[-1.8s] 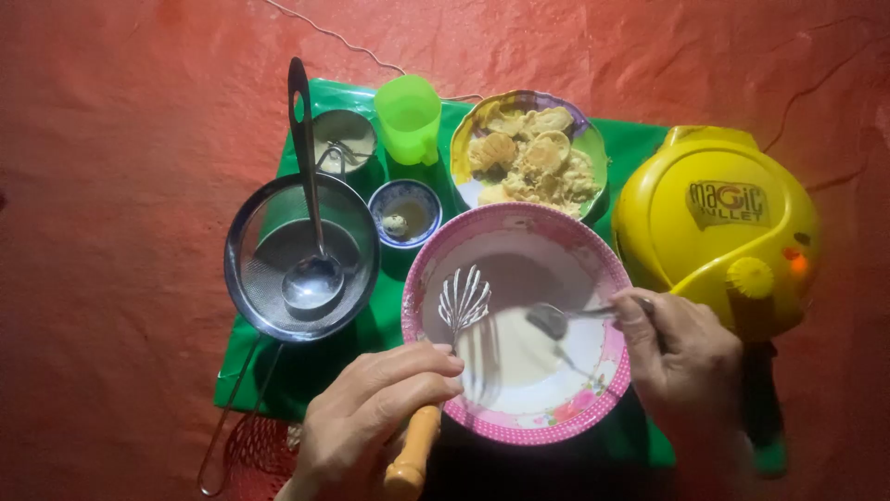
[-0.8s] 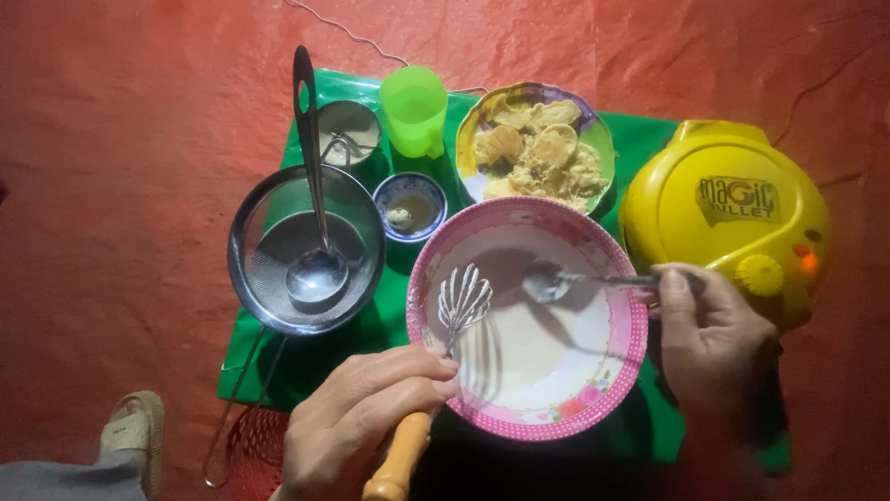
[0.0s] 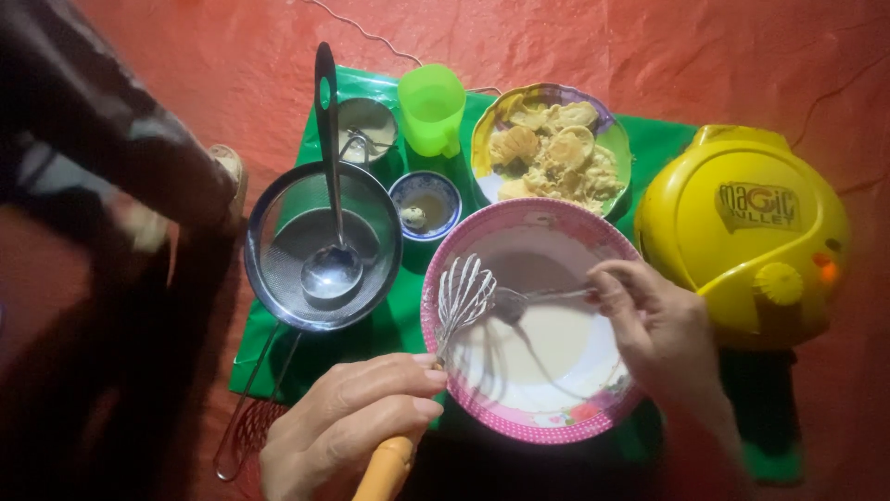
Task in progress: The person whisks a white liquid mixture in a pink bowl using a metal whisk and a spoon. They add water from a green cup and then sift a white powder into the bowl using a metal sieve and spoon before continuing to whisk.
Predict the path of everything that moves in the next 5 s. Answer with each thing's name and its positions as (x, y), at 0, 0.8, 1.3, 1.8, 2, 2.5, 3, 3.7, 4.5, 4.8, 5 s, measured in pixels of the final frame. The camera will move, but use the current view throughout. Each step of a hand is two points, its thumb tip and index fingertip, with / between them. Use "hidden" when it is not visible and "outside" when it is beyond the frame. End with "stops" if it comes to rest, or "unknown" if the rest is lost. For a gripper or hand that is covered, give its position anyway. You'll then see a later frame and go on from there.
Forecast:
metal whisk with orange handle: (434, 369) (447, 366) (442, 366) (444, 369) (448, 367) (457, 368) (486, 365) (477, 354) (449, 351) (449, 347) (462, 352)
small metal spoon: (553, 295) (601, 285) (593, 303) (558, 248) (546, 276) (591, 327) (602, 248) (575, 325) (562, 268) (614, 279) (634, 298)
left hand: (396, 469)/(433, 410) (418, 468)/(447, 396) (419, 466)/(444, 400) (423, 466)/(445, 405) (408, 484)/(446, 412) (407, 490)/(442, 410) (483, 432)/(486, 382) (450, 429)/(476, 375) (414, 469)/(442, 389) (407, 461)/(439, 380) (419, 464)/(456, 383)
right hand: (599, 281)/(588, 281) (653, 285)/(642, 278) (642, 294)/(630, 290) (604, 254)/(597, 244) (590, 269)/(579, 265) (650, 310)/(634, 303) (656, 250)/(647, 244) (628, 305)/(614, 303) (610, 259)/(600, 259) (695, 265)/(682, 267) (720, 286)/(703, 286)

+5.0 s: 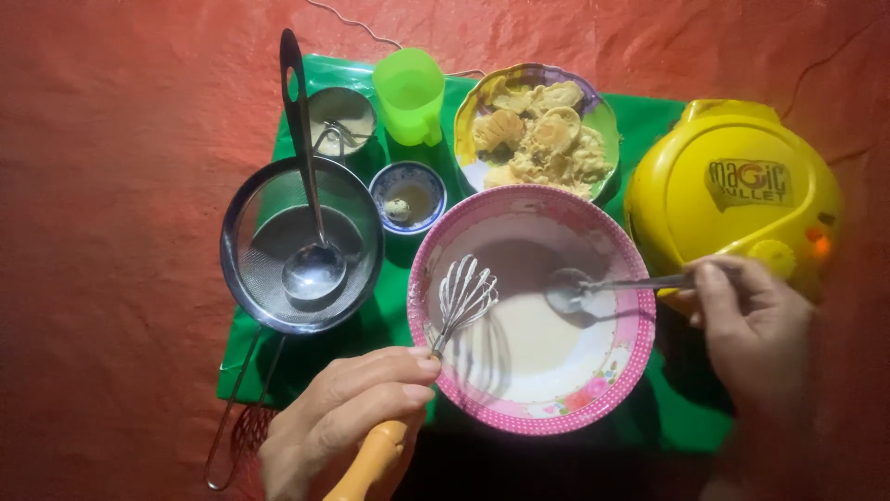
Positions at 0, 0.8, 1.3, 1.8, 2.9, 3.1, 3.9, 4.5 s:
metal whisk with orange handle: (430, 363) (445, 355) (435, 355) (441, 350) (437, 360) (442, 359) (442, 351) (500, 360)
small metal spoon: (620, 285) (579, 261) (557, 274) (594, 272) (587, 248) (597, 249) (565, 301) (586, 293)
left hand: (379, 496)/(428, 394) (406, 489)/(436, 390) (385, 486)/(414, 403) (407, 469)/(429, 387) (402, 481)/(436, 388) (384, 479)/(438, 388) (400, 483)/(433, 385) (490, 439)/(508, 389)
right hand: (706, 269)/(690, 269) (650, 269)/(637, 256) (603, 274)/(587, 271) (663, 271)/(646, 266) (660, 260)/(648, 249) (662, 263)/(651, 254) (620, 298)/(611, 287) (637, 317)/(629, 300)

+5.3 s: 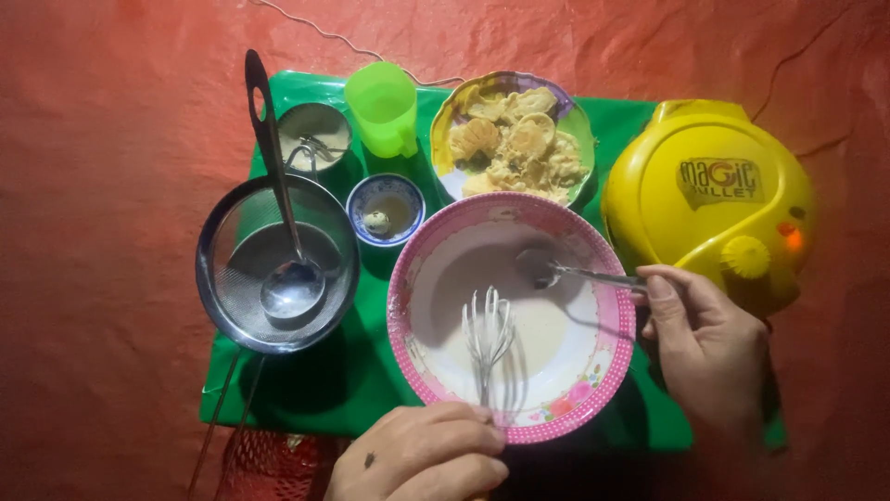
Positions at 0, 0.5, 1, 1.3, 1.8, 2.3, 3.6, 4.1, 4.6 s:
metal whisk with orange handle: (485, 406) (461, 395) (474, 406) (472, 395) (469, 392) (477, 394) (448, 356) (457, 353) (449, 369)
left hand: (495, 493)/(507, 468) (477, 445)/(468, 424) (490, 459)/(481, 440) (486, 442)/(478, 423) (485, 429)/(477, 425) (492, 436)/(482, 424) (455, 385)/(449, 350) (462, 387)/(458, 349) (449, 399)/(449, 362)

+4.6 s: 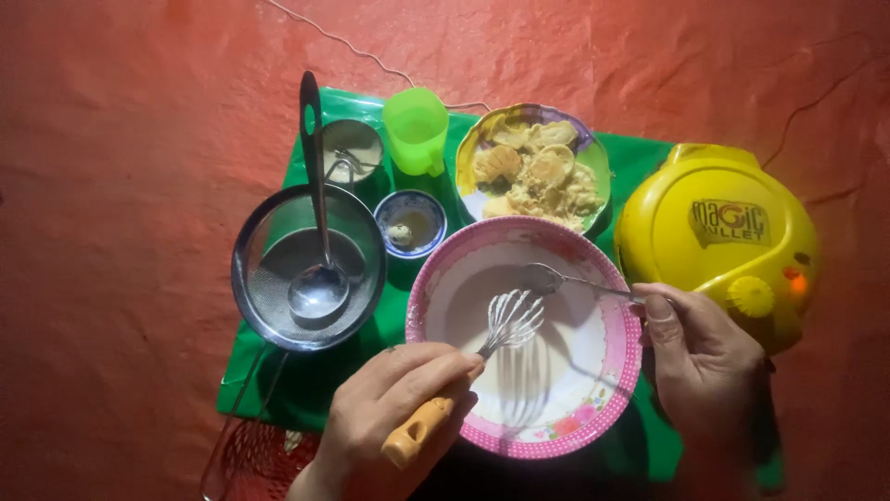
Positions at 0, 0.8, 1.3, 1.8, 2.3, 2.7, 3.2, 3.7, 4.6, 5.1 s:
metal whisk with orange handle: (471, 366) (473, 350) (440, 337) (468, 337) (472, 364) (450, 365) (465, 375) (465, 361) (461, 357) (442, 363)
small metal spoon: (587, 285) (587, 277) (584, 272) (582, 262) (575, 264) (592, 318) (586, 280) (608, 286) (610, 307) (599, 282)
left hand: (470, 393)/(472, 360) (481, 373)/(466, 326) (452, 354)/(435, 311) (469, 381)/(473, 345) (466, 419)/(476, 375) (451, 422)/(452, 380) (466, 427)/(470, 398) (459, 430)/(469, 386) (463, 428)/(462, 385) (430, 437)/(445, 398)
right hand: (654, 300)/(644, 290) (644, 278)/(631, 270) (644, 275)/(629, 272) (646, 268)/(636, 262) (633, 278)/(621, 272) (663, 308)/(645, 305) (649, 294)/(639, 283) (691, 294)/(674, 287) (688, 308)/(670, 300) (672, 295)/(661, 285)

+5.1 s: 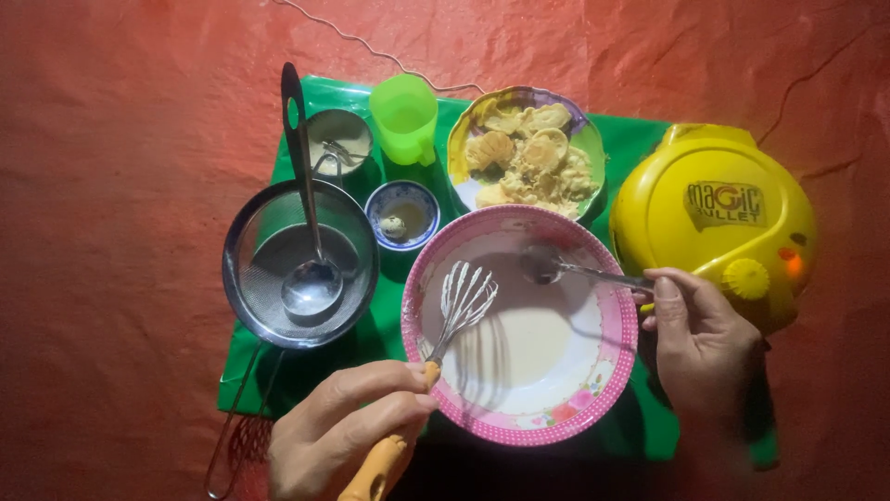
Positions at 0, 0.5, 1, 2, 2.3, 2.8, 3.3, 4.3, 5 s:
metal whisk with orange handle: (430, 370) (425, 386) (435, 385) (433, 364) (431, 368) (438, 371) (440, 387) (447, 371) (442, 378)
small metal spoon: (591, 273) (545, 282) (551, 278) (614, 302) (570, 281) (569, 291) (558, 261) (563, 280) (571, 285)
left hand: (419, 446)/(433, 404) (422, 457)/(432, 423) (437, 446)/(441, 418) (432, 422)/(436, 399) (419, 449)/(433, 412) (435, 440)/(442, 413) (444, 440)/(444, 428) (445, 441)/(451, 410) (442, 438)/(445, 425)
right hand: (664, 285)/(653, 274) (595, 284)/(585, 273) (605, 283)/(592, 277) (685, 290)/(669, 283) (640, 278)/(623, 271) (635, 285)/(622, 279) (619, 269)/(607, 258) (628, 278)/(614, 273) (645, 282)/(632, 278)

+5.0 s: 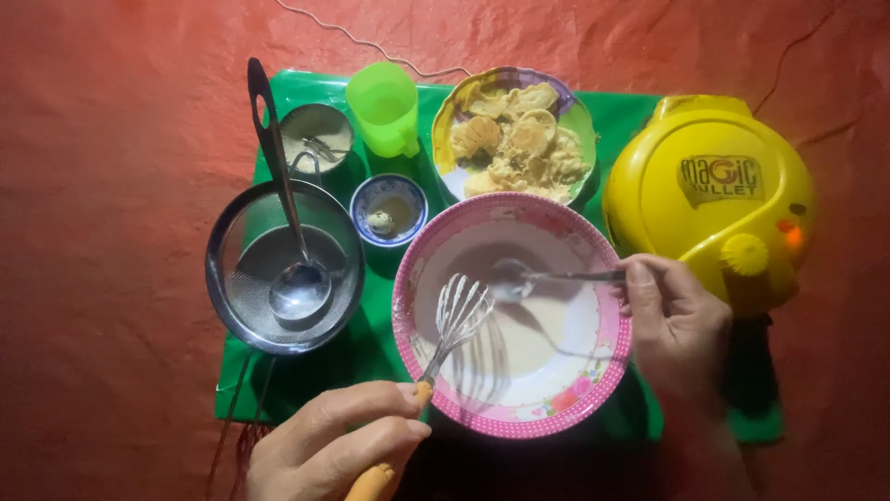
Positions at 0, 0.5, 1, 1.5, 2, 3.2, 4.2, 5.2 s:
metal whisk with orange handle: (423, 387) (437, 394) (429, 401) (415, 399) (430, 404) (403, 387) (404, 391) (413, 384)
small metal spoon: (562, 276) (565, 269) (555, 279) (543, 279) (581, 259) (564, 279) (535, 307) (556, 243)
left hand: (425, 451)/(427, 437) (441, 452)/(444, 438) (431, 459)/(431, 448) (417, 470)/(422, 449) (435, 459)/(435, 448) (398, 465)/(405, 432) (388, 475)/(406, 440) (402, 459)/(417, 428)
right hand: (637, 269)/(624, 265) (641, 263)/(624, 260) (619, 269)/(602, 268) (600, 274)/(585, 273) (652, 256)/(640, 252) (644, 274)/(621, 271) (587, 295)/(569, 300) (615, 255)/(605, 250)

